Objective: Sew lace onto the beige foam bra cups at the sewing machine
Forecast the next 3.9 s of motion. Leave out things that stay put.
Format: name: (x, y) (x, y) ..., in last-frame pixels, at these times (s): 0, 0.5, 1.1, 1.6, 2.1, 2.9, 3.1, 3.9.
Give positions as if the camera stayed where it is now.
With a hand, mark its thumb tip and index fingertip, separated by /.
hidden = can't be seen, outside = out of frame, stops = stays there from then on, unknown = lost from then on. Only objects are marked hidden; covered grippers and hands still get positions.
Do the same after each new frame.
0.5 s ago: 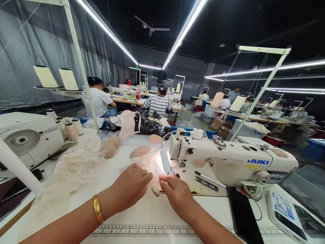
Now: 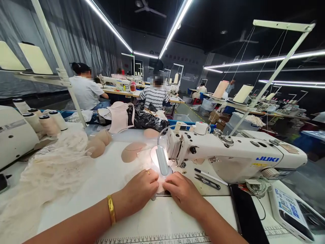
beige foam bra cup with lace: (158, 184) (160, 182) (161, 179) (160, 178) (159, 180) (148, 187) (131, 213) (140, 217)
left hand: (149, 186)/(150, 193) (152, 185)/(156, 191) (159, 179)/(158, 184) (160, 175)/(161, 178) (157, 171)/(158, 178) (156, 225)/(158, 213) (134, 205)/(141, 193) (127, 200)/(132, 187)
right hand: (171, 185)/(164, 189) (172, 185)/(164, 187) (173, 183)/(166, 185) (172, 181)/(169, 186) (174, 183)/(167, 185) (155, 189)/(156, 174) (144, 225)/(143, 207) (155, 214)/(163, 184)

